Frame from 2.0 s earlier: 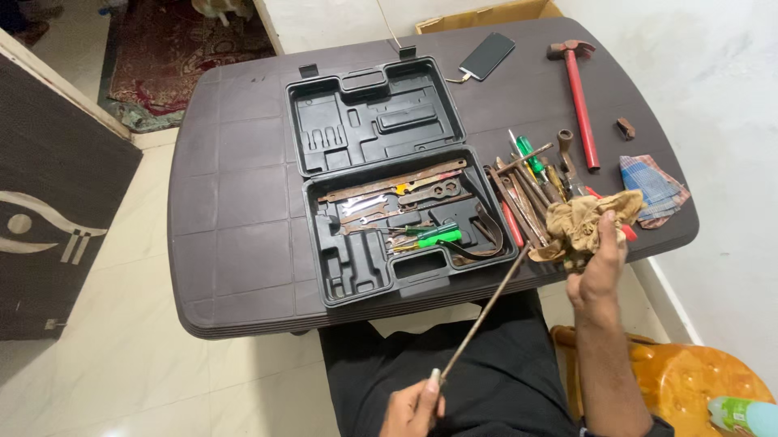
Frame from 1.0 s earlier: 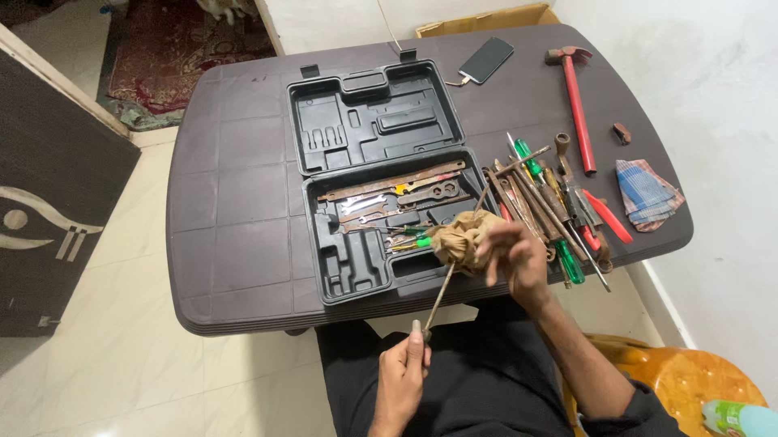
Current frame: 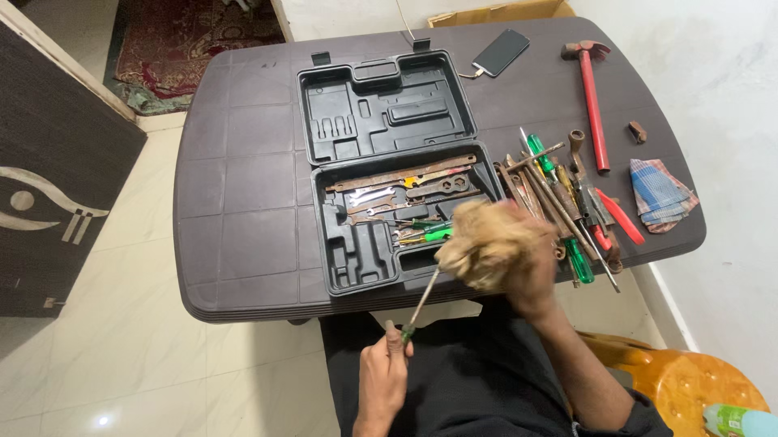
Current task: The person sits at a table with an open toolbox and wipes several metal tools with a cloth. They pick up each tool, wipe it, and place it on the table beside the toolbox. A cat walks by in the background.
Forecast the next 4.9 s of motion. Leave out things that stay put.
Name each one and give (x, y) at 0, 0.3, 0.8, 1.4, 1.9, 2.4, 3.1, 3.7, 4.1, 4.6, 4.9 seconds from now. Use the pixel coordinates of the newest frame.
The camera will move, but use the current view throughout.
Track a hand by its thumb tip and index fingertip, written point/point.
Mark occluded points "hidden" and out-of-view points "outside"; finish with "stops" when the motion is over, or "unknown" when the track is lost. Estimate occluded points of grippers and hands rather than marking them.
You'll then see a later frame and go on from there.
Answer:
long rusty screwdriver with dark green handle: (432, 282) (464, 288) (449, 321) (449, 300) (476, 323) (496, 318) (489, 274) (385, 303) (363, 298) (409, 303) (386, 295)
tan wiping cloth: (492, 245) (454, 303) (531, 248) (513, 239) (547, 243) (581, 238) (458, 308) (475, 298) (456, 310) (459, 338) (450, 334)
left hand: (393, 327)/(408, 360) (414, 322)/(415, 336) (374, 361)/(370, 379) (387, 344)/(400, 353) (410, 356)/(402, 405) (444, 355)/(426, 397) (438, 325)/(452, 351) (374, 295)/(400, 303) (351, 298)/(381, 301) (415, 306)/(434, 329) (363, 286)/(391, 307)
right hand: (508, 242)/(514, 218) (439, 326)/(422, 305) (515, 245)/(522, 243) (528, 233)/(521, 211) (557, 237)/(554, 224) (630, 219)/(597, 218) (465, 308)/(456, 303) (479, 292)/(472, 284) (432, 348)/(426, 301) (442, 356)/(452, 346) (432, 353)/(440, 335)

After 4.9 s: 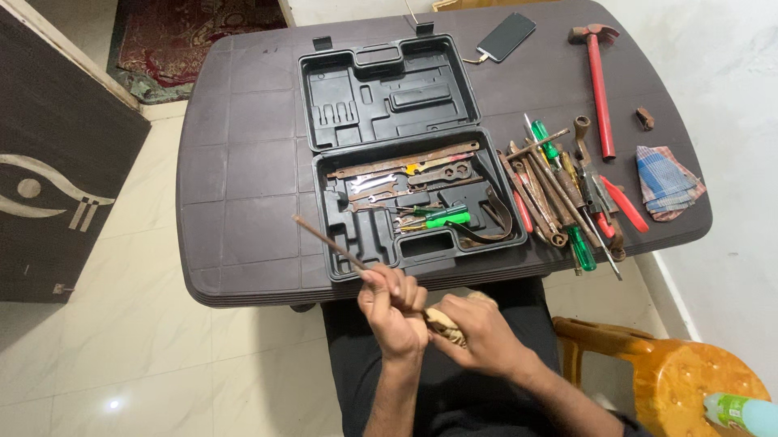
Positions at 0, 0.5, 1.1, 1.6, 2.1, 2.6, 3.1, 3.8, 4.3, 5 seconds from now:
long rusty screwdriver with dark green handle: (388, 282) (383, 291) (436, 306) (385, 299) (406, 296) (355, 297) (413, 277) (396, 303) (565, 190) (553, 202)
tan wiping cloth: (452, 320) (466, 310) (466, 337) (493, 276) (454, 363) (488, 308) (454, 277) (409, 275) (414, 294) (415, 305)
left hand: (364, 273)/(392, 293) (362, 285)/(391, 297) (435, 314)/(448, 337) (364, 296)/(389, 325) (403, 303)/(421, 330) (316, 290)/(350, 301) (401, 272)/(430, 285) (356, 291)/(387, 269) (354, 306)/(388, 281) (361, 309)/(394, 292)
right hand: (434, 340)/(443, 322) (435, 318)/(439, 305) (451, 316)/(446, 333) (522, 248)/(496, 244) (450, 347)/(446, 349) (480, 309)/(490, 304) (446, 288)/(458, 238) (488, 344)/(479, 313) (595, 250)/(604, 231) (570, 256)/(587, 240)

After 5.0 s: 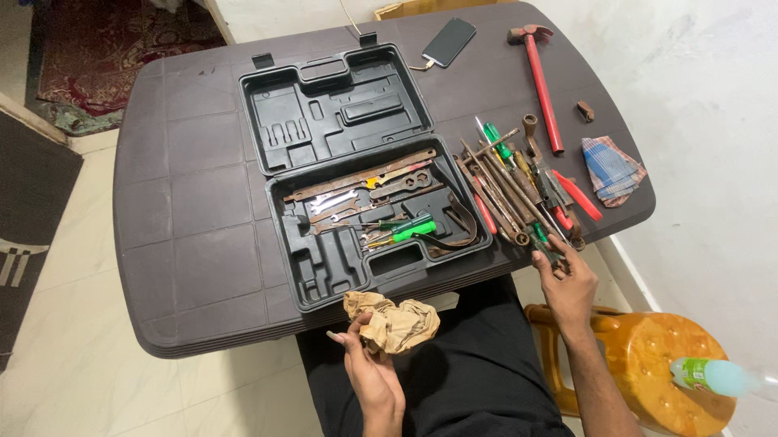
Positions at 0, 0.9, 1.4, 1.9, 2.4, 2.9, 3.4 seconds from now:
tan wiping cloth: (391, 323) (450, 331) (478, 306) (487, 303) (497, 292) stops
left hand: (336, 336)/(369, 313) (425, 322)/(444, 324) (380, 257)/(375, 243) (374, 179)/(377, 172) (366, 185)/(370, 177) (364, 181)/(366, 177) (360, 180)/(370, 169)
right hand: (535, 255)/(549, 237) (446, 352)/(454, 307) (478, 332)/(487, 290) (492, 328)/(497, 288) (500, 316)/(508, 278) stops

